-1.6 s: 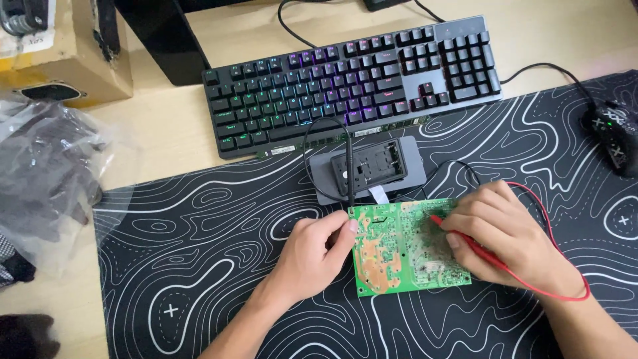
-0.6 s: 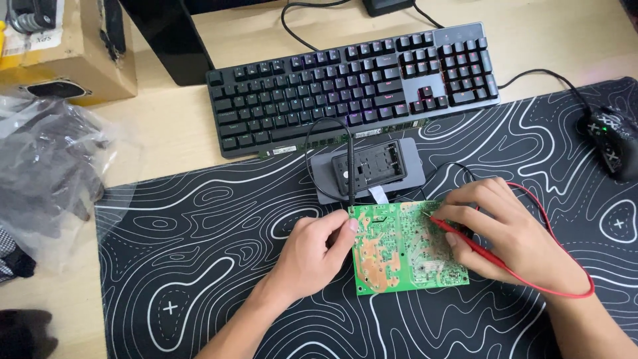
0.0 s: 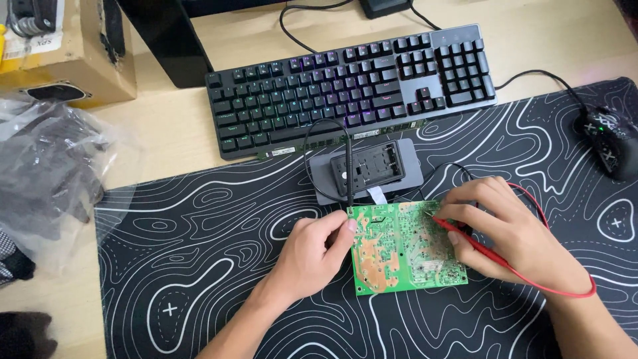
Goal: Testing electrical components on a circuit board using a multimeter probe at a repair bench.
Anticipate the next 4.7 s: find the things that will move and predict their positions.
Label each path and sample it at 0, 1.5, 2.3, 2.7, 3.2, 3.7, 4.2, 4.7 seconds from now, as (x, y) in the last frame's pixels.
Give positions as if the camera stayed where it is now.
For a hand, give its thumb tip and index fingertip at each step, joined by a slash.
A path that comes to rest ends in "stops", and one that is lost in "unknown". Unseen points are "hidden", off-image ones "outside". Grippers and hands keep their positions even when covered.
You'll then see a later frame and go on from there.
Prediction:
right hand: (451, 230)/(438, 219) (457, 228)/(442, 219) (455, 231)/(446, 228) (450, 236)/(440, 235) (447, 237)/(439, 237) (448, 237)/(439, 235) (442, 246)/(431, 236) (445, 245)/(431, 236)

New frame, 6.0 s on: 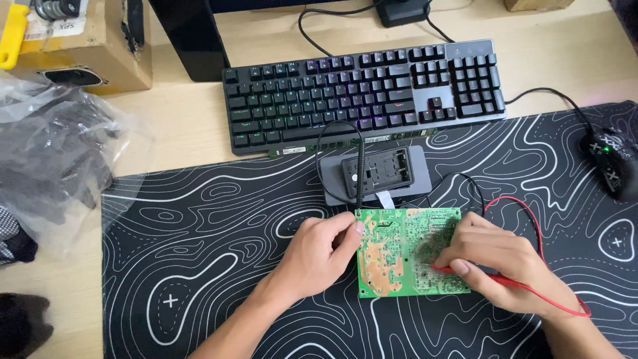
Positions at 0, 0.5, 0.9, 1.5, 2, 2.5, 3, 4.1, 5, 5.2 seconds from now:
red multimeter probe: (478, 276) (471, 279) (456, 279) (454, 271) (455, 267) (454, 261) (458, 261) (468, 260) stops
right hand: (456, 264)/(436, 270) (449, 270)/(427, 272) (432, 273)/(416, 263) (433, 264)/(415, 248) (434, 260)/(419, 242) (433, 255)/(416, 234) (436, 253)/(417, 233) (442, 251)/(428, 233) (446, 249)/(432, 229) (447, 249)/(432, 229)

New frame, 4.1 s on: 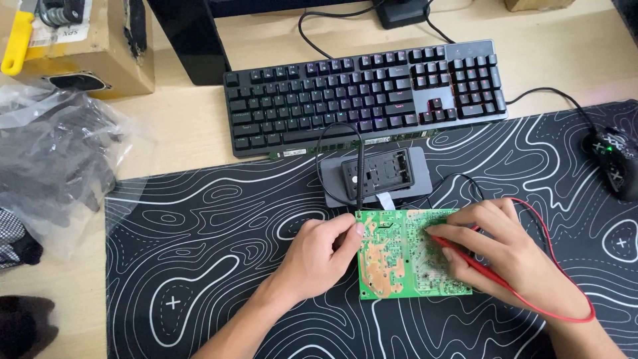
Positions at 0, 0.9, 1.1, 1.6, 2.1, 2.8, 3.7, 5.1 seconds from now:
red multimeter probe: (470, 261) (472, 258) (472, 258) (473, 259) (473, 258) (475, 261) (479, 270) (468, 264)
right hand: (443, 252)/(429, 234) (447, 251)/(433, 231) (448, 250)/(433, 231) (446, 249)/(432, 231) (446, 249)/(431, 230) (447, 250)/(434, 229) (450, 261)/(433, 244) (436, 265)/(429, 256)

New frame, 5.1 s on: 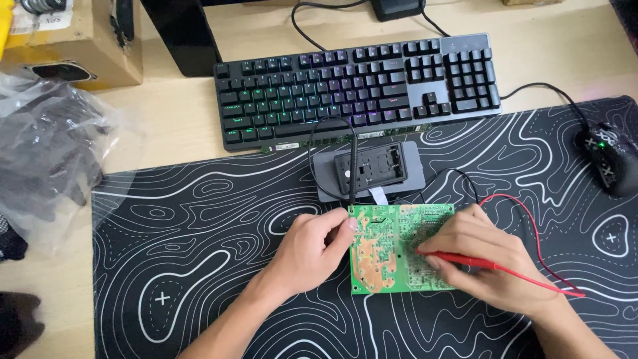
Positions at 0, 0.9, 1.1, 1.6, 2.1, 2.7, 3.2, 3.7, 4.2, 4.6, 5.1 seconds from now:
red multimeter probe: (460, 259) (459, 254) (459, 254) (461, 248) (459, 251) (452, 254) (452, 253) (453, 253) (464, 244) stops
right hand: (428, 261)/(420, 252) (429, 256)/(424, 246) (429, 255)/(423, 247) (431, 249)/(424, 239) (429, 250)/(422, 238) (426, 249)/(416, 235) (427, 249)/(417, 235) (427, 249)/(417, 235) (435, 238)/(429, 229) stops

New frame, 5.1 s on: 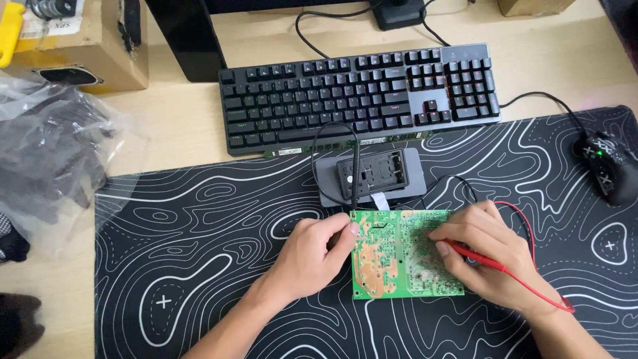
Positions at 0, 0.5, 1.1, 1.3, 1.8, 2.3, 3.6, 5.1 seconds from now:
red multimeter probe: (468, 253) (467, 275) (466, 281) (466, 283) (458, 289) (445, 291) stops
right hand: (439, 243)/(433, 238) (438, 261)/(430, 262) (437, 268)/(431, 273) (436, 268)/(429, 274) (429, 277)/(422, 283) (414, 285)/(405, 278) stops

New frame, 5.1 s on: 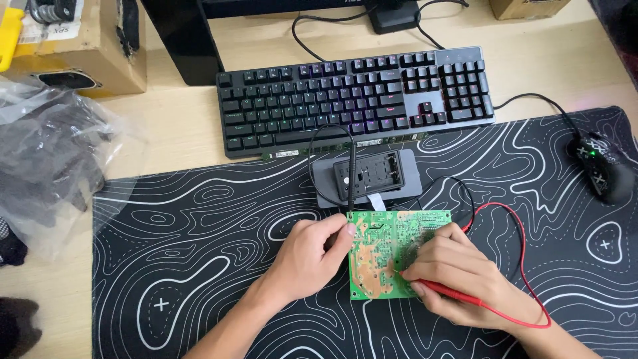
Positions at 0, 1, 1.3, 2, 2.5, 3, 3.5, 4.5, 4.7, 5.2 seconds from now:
red multimeter probe: (443, 289) (446, 282) (445, 282) (451, 279) (460, 271) (460, 270) (460, 271) (446, 284) (444, 283) (441, 269)
right hand: (413, 282)/(405, 278) (417, 275)/(411, 270) (416, 276)/(411, 271) (423, 274)/(416, 270) (429, 265)/(423, 263) (429, 263)/(422, 262) (430, 263)/(423, 263) (415, 280)/(406, 274) (413, 279)/(404, 271) (415, 269)/(404, 253)

